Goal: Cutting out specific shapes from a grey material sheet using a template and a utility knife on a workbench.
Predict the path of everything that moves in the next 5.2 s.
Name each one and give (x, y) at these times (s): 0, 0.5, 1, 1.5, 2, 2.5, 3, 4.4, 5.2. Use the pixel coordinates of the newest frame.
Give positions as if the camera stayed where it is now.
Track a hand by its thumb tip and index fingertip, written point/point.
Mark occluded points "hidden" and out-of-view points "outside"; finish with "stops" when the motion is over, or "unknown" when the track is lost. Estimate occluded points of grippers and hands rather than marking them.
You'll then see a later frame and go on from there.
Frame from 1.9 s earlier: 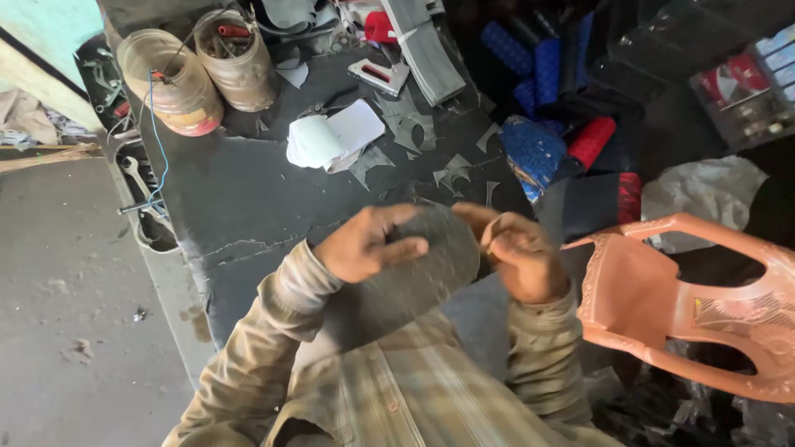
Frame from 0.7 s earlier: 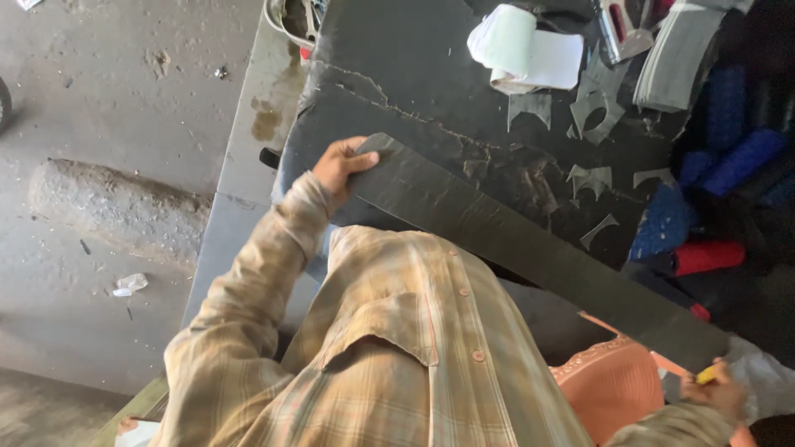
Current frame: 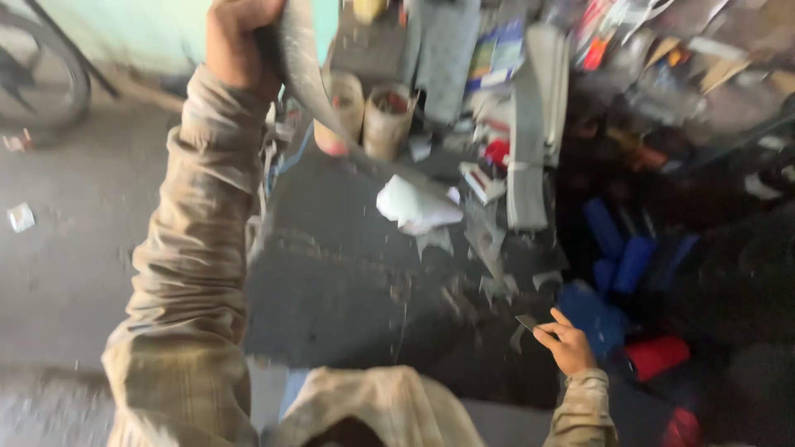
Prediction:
grey strip with rounded ends: (342, 137) (371, 240) (373, 286) (380, 292) (383, 291) (369, 272) (389, 278) (312, 252) (503, 249)
yellow-handled utility knife: (530, 327) (543, 195) (540, 154) (537, 125) (556, 252) (529, 219) (530, 213) (603, 243) (719, 255)
left hand: (285, 3)/(279, 8) (459, 98)/(446, 114) (467, 138)/(460, 150) (470, 166)/(454, 177) (482, 161)/(461, 171) (471, 143)/(456, 120) (491, 234)/(485, 221) (456, 247)/(448, 246) (349, 242)/(356, 235)
right hand: (537, 331)/(536, 325) (549, 188)/(565, 192) (488, 182)/(500, 191) (534, 133)/(536, 139) (505, 204)/(516, 214) (533, 199)/(532, 197) (525, 205)/(522, 198) (609, 242)/(610, 245) (752, 260)/(726, 267)

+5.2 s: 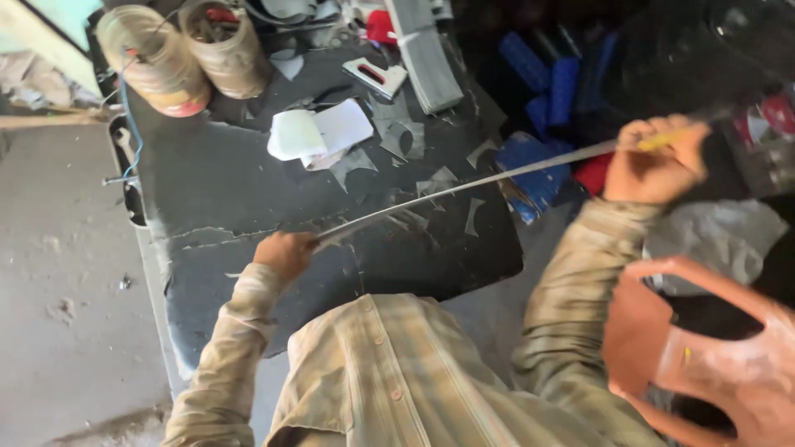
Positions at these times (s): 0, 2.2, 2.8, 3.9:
grey strip with rounded ends: (466, 186) hidden (386, 8) (386, 8)
mottled grey strip with square ends: hidden (359, 357) outside (379, 169)
grey strip with pale underside: hidden outside outside (327, 67)
yellow-handled utility knife: (673, 134) hidden (478, 212) hidden
left hand: (317, 247)/(321, 237) (395, 414)/(391, 426) outside outside

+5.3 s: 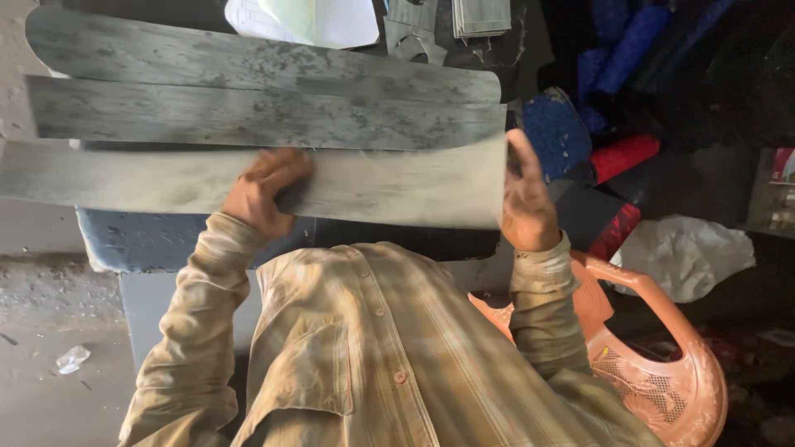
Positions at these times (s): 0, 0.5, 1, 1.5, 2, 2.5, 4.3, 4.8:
grey strip with pale underside: (236, 180) (245, 229) (236, 198) (216, 216) (234, 205) stops
yellow-handled utility knife: hidden (413, 167) (413, 167) (413, 167) (411, 149) (389, 129) hidden hidden
left hand: (296, 206)/(302, 153) (302, 234)/(297, 224) (249, 199)/(202, 177) (300, 208)/(292, 175) (361, 216)/(363, 181) (369, 209)/(370, 174) unknown
right hand: (508, 201)/(503, 148) (476, 215)/(476, 157) (507, 181)/(508, 153) (394, 174)/(394, 166) (419, 148)/(433, 146) (434, 143)/(445, 135) (424, 140)/(420, 143) unknown

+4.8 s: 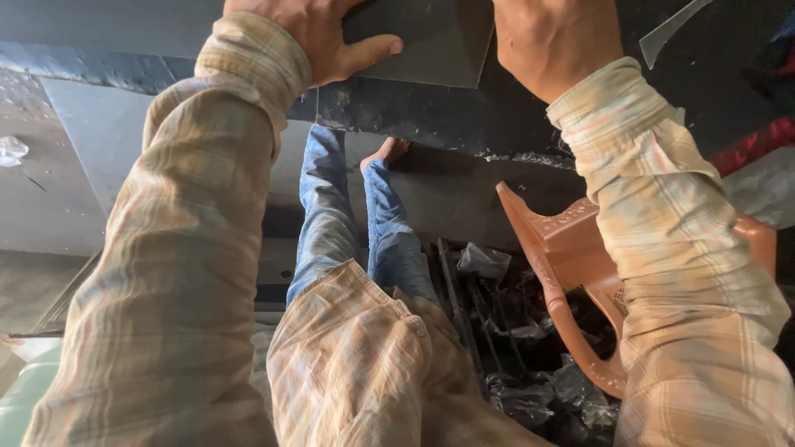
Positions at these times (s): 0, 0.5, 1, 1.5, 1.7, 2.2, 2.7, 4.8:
yellow-handled utility knife: hidden hidden hidden (488, 54) (473, 74) (431, 101) (421, 100) hidden
left hand: (388, 50)/outside (388, 42)/(343, 0) (392, 33)/outside (401, 42)/outside (405, 50)/outside (400, 56)/outside (404, 62)/outside (387, 95)/outside

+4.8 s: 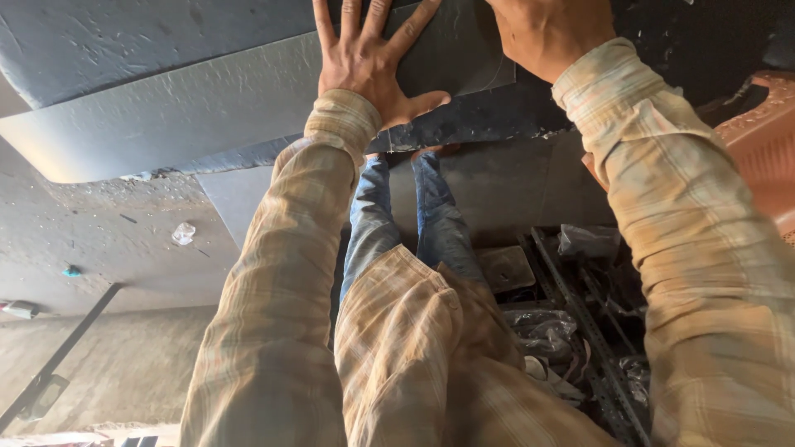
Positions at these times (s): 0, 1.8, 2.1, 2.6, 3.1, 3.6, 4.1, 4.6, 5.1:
grey strip with pale underside: (255, 99) (255, 99) (264, 139) (230, 189) (176, 154) (163, 135) (166, 132) (174, 155) (138, 148)
left hand: (445, 103)/outside (453, 99)/(426, 7) (425, 120)/(419, 95) (383, 200)/(393, 180) (376, 199)/(391, 175) (381, 187)/(388, 169) (384, 182)/(386, 167) (372, 206)/(377, 188) (391, 240)/(377, 227)

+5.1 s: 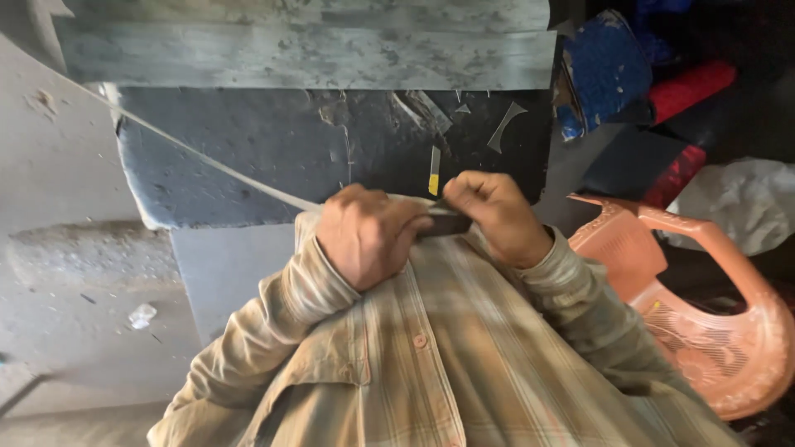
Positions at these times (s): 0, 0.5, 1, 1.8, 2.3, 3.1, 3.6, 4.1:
grey strip with pale underside: (236, 176) (241, 178) (245, 185) (267, 196) (265, 172) (297, 223) (302, 215) (309, 231)
left hand: (425, 225)/(415, 218) (424, 220)/(408, 222) (430, 226)/(402, 233) (444, 196)/(412, 210) (420, 154)/(377, 183) (467, 129)/(402, 174) (447, 109)/(401, 160) (431, 144)/(384, 153)
right hand: (446, 192)/(452, 214) (442, 190)/(461, 217) (446, 196)/(458, 219) (446, 204)/(486, 165) (431, 205)/(454, 159) (499, 245)/(478, 240) (482, 202)/(480, 191) (452, 198)/(501, 147)

